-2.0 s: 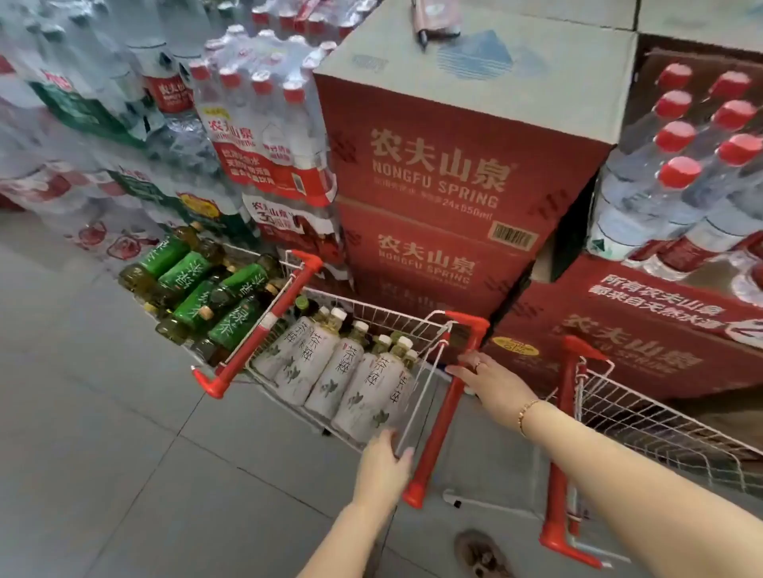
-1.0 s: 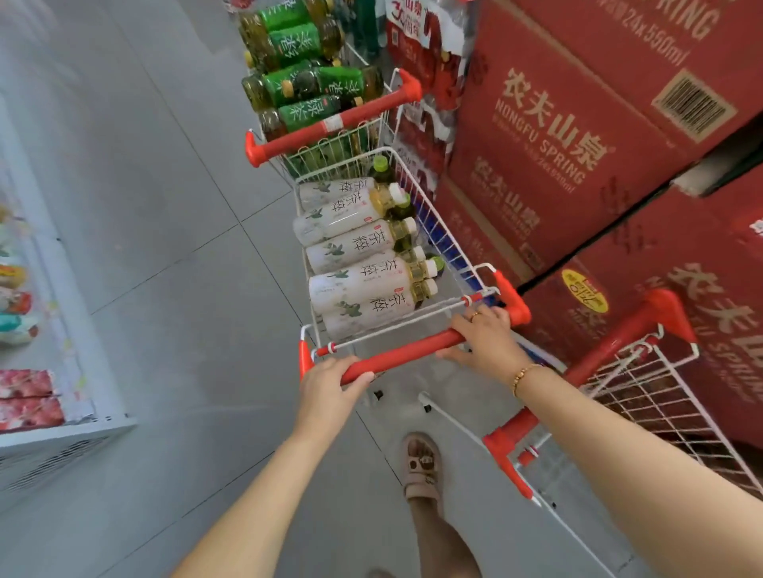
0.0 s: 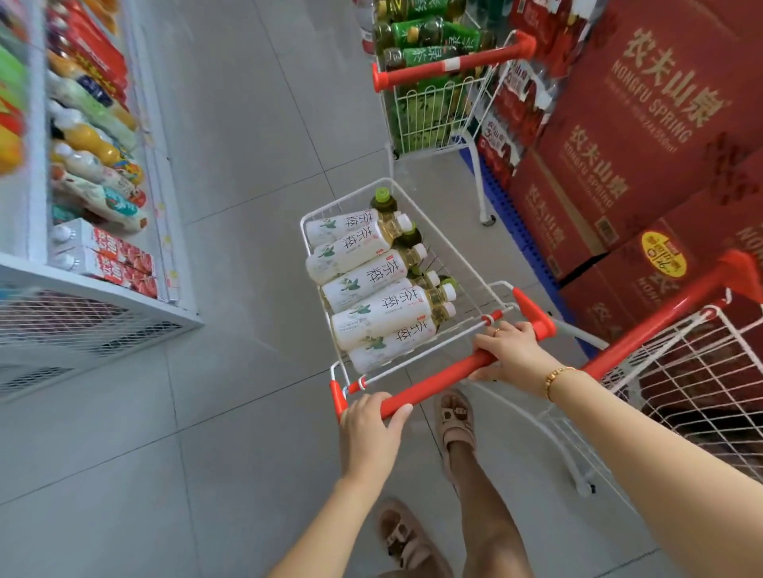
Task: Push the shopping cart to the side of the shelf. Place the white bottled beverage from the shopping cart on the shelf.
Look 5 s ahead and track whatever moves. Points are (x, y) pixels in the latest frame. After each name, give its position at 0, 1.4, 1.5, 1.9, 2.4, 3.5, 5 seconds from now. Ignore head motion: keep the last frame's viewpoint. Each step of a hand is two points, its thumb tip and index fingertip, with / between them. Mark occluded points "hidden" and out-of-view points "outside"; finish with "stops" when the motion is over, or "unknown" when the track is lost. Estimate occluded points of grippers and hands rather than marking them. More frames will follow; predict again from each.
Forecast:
shopping cart with red handle: (405, 304) (133, 84) (121, 69) (95, 21) outside outside outside
white-label tea bottle: (387, 312) (177, 159) (170, 146) (150, 106) (127, 32) outside outside
white-label tea bottle: (355, 249) (154, 112) (147, 101) (129, 60) outside outside outside
white-label tea bottle: (397, 342) (189, 176) (183, 163) (160, 122) (134, 46) outside outside
white-label tea bottle: (372, 279) (168, 135) (162, 124) (145, 86) (122, 16) outside outside
white-label tea bottle: (346, 225) (144, 100) (139, 88) (126, 51) outside outside outside
left hand: (407, 400)/(399, 402) (187, 213)/(183, 215) (181, 199)/(172, 196) (157, 151)/(142, 147) (125, 67)/(124, 71) outside outside
right hand: (466, 373)/(475, 353) (230, 187)/(251, 178) (223, 175)/(243, 165) (196, 130)/(217, 126) (159, 47)/(177, 46) outside outside

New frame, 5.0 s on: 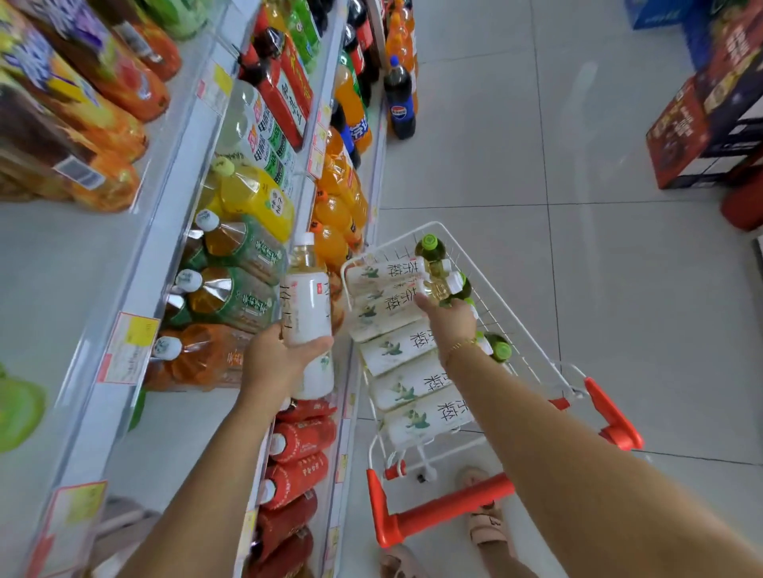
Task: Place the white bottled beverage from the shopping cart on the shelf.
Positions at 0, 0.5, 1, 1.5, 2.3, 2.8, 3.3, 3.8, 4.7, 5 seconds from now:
white-label tea bottle: (308, 319) (274, 339) (176, 360) hidden hidden hidden hidden hidden hidden hidden
white-label tea bottle: (399, 305) (394, 308) (356, 276) hidden hidden hidden hidden hidden hidden hidden
left hand: (329, 339)/(305, 326) (299, 355)/(277, 344) (230, 377)/(202, 358) unknown
right hand: (412, 291)/(435, 307) (391, 285)/(432, 308) (322, 283)/(368, 239) unknown

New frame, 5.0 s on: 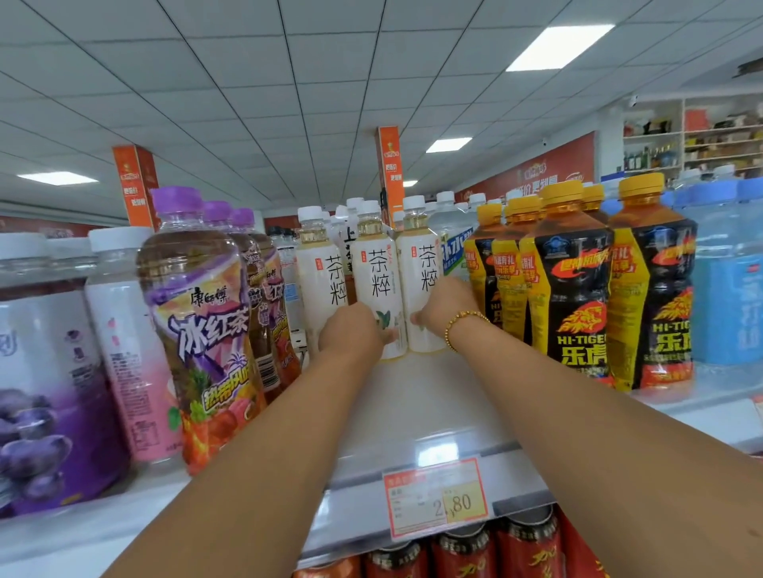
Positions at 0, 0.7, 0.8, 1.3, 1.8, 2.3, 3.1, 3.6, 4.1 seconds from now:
left hand: (396, 330)/(367, 334) (352, 328)/(320, 315) (349, 330)/(319, 313) (343, 343)/(345, 344) (354, 344)/(337, 337) (378, 306)/(378, 342) outside outside outside
right hand: (417, 309)/(439, 295) (305, 221)/(298, 198) (305, 220)/(300, 203) (302, 220)/(320, 216) (311, 215)/(323, 209) (358, 239)/(394, 256) unknown

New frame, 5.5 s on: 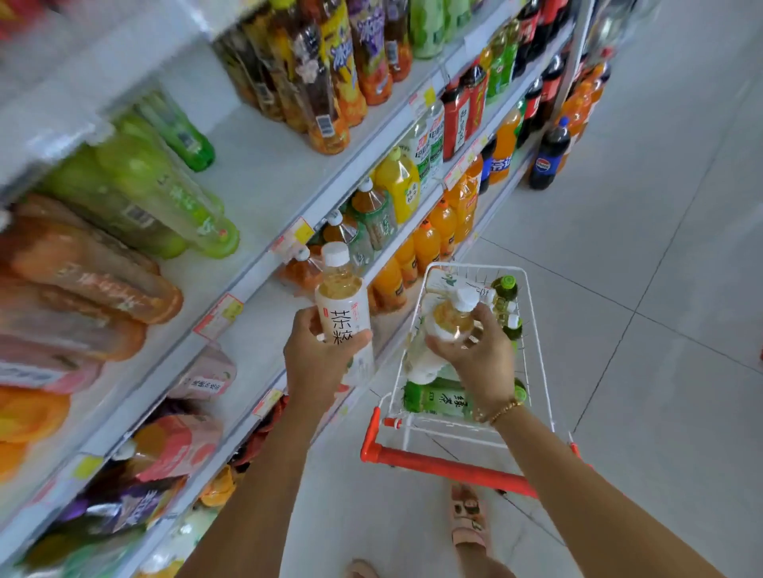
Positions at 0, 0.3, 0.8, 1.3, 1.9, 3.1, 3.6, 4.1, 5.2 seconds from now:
white-label tea bottle: (343, 312) (130, 282) hidden hidden hidden hidden hidden hidden hidden
white-label tea bottle: (441, 336) (307, 266) hidden hidden hidden hidden hidden hidden hidden
white-label tea bottle: (455, 348) (455, 348) (455, 348) (455, 348) (455, 348) (455, 348) (455, 348) (455, 348) (421, 340)
left hand: (368, 333)/(331, 311) (176, 312)/(82, 276) unknown
right hand: (423, 338)/(455, 307) (279, 295)/(302, 187) unknown

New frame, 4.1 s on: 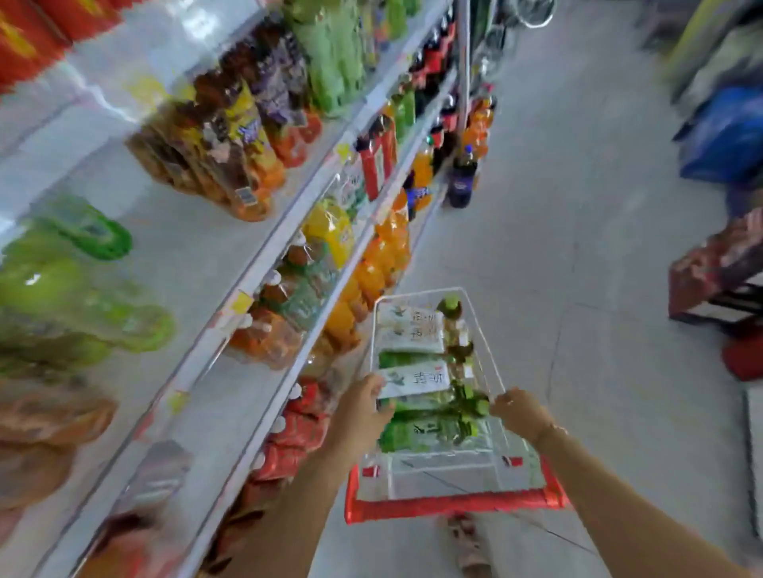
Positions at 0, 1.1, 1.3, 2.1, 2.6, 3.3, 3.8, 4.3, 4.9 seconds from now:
white-label tea bottle: (420, 379) (384, 375) (355, 379) hidden hidden hidden hidden hidden hidden
white-label tea bottle: (415, 340) (417, 336) (416, 333) (26, 367) hidden hidden hidden hidden hidden
left hand: (394, 406)/(385, 385) (403, 391)/(381, 373) (377, 393)/(355, 377) outside unknown
right hand: (490, 410)/(499, 417) (449, 328)/(454, 338) (447, 325)/(450, 335) unknown

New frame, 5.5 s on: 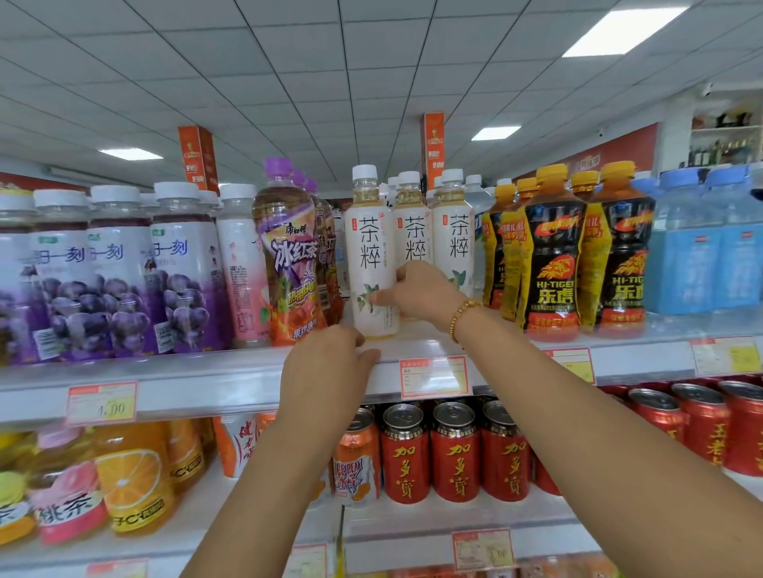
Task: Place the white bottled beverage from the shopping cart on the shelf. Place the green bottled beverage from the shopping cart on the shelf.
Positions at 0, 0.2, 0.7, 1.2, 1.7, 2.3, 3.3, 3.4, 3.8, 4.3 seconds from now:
white-label tea bottle: hidden hidden hidden outside outside outside outside outside outside (465, 196)
green tea bottle: outside outside outside outside outside outside outside outside outside (646, 264)
left hand: (377, 335)/(361, 320) (378, 335)/(363, 323) (587, 497)/(547, 543) outside outside outside outside outside outside (530, 204)/(454, 195)
right hand: (363, 298)/(376, 293) (364, 297)/(380, 297) (585, 428)/(625, 469) outside outside outside outside outside outside outside/(756, 146)

